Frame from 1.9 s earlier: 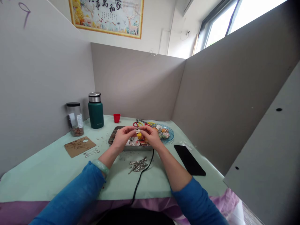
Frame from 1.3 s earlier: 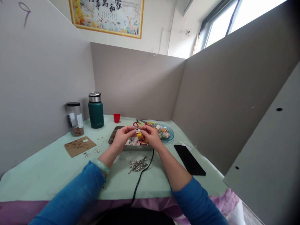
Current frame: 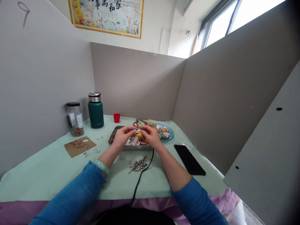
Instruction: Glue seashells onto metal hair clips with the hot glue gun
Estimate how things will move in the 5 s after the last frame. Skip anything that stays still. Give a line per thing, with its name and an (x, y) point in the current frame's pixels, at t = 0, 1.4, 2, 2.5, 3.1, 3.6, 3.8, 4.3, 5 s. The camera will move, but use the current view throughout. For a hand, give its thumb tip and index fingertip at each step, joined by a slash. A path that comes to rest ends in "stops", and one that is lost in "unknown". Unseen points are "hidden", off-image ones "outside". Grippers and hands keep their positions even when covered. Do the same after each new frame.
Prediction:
yellow hot glue gun: (140, 135) (140, 135) (140, 135) (140, 135) (140, 135) (140, 135) (140, 135) (143, 135) (145, 130)
small white seashell: (139, 130) (139, 130) (139, 130) (139, 130) (139, 130) (129, 150) (128, 155) stops
metal hair clip with white shell: (137, 129) (136, 129) (137, 129) (137, 129) (135, 129) (130, 129) stops
left hand: (137, 131)/(136, 129) (137, 131)/(135, 128) (137, 131)/(136, 130) (137, 131)/(136, 129) (136, 130)/(134, 128) (132, 128)/(129, 127) (132, 128)/(129, 127) (134, 129)/(132, 127) (132, 127)/(131, 127)
right hand: (141, 130)/(139, 128) (141, 131)/(139, 129) (141, 130)/(140, 129) (141, 131)/(139, 129) (140, 131)/(140, 128) (132, 150)/(130, 151) (130, 155)/(130, 158) (145, 138)/(147, 134) (148, 134)/(148, 131)

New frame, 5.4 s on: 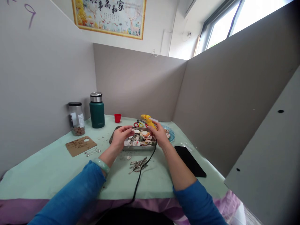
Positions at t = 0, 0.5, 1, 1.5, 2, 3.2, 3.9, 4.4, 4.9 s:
yellow hot glue gun: (149, 121) (147, 123) (145, 124) (145, 124) (147, 125) (143, 130) stops
metal hair clip with white shell: (133, 129) (138, 130) (140, 132) (139, 131) (132, 128) (128, 125) stops
left hand: (133, 129)/(132, 127) (138, 133)/(137, 131) (142, 135)/(140, 134) (141, 133)/(139, 132) (134, 128)/(132, 127) (129, 125)/(127, 125) stops
right hand: (149, 126)/(150, 121) (143, 130)/(146, 129) (141, 132)/(144, 131) (141, 131)/(144, 131) (142, 131)/(142, 131) (138, 136)/(142, 141) (138, 136)/(141, 140) stops

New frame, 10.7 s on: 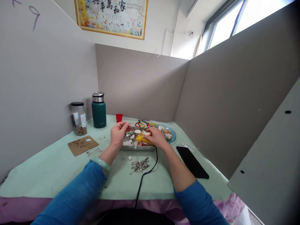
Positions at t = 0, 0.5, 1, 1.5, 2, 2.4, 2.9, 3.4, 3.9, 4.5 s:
metal hair clip with white shell: (130, 124) (136, 128) (137, 128) (137, 128) (137, 129) (140, 128) (140, 129) stops
left hand: (129, 123)/(128, 124) (135, 126)/(133, 127) (135, 127)/(134, 127) (136, 127)/(134, 128) (135, 126)/(133, 127) (137, 127)/(135, 128) (137, 128)/(136, 128) (137, 129)/(136, 128) (137, 129)/(136, 128) (136, 132)/(138, 130)
right hand: (144, 136)/(146, 133) (138, 131)/(138, 129) (139, 130)/(140, 131) (140, 129)/(141, 131) (140, 130)/(141, 132) (143, 128)/(143, 132) (143, 129)/(143, 132) (143, 129)/(143, 132) (142, 130)/(142, 128) (143, 130)/(142, 128)

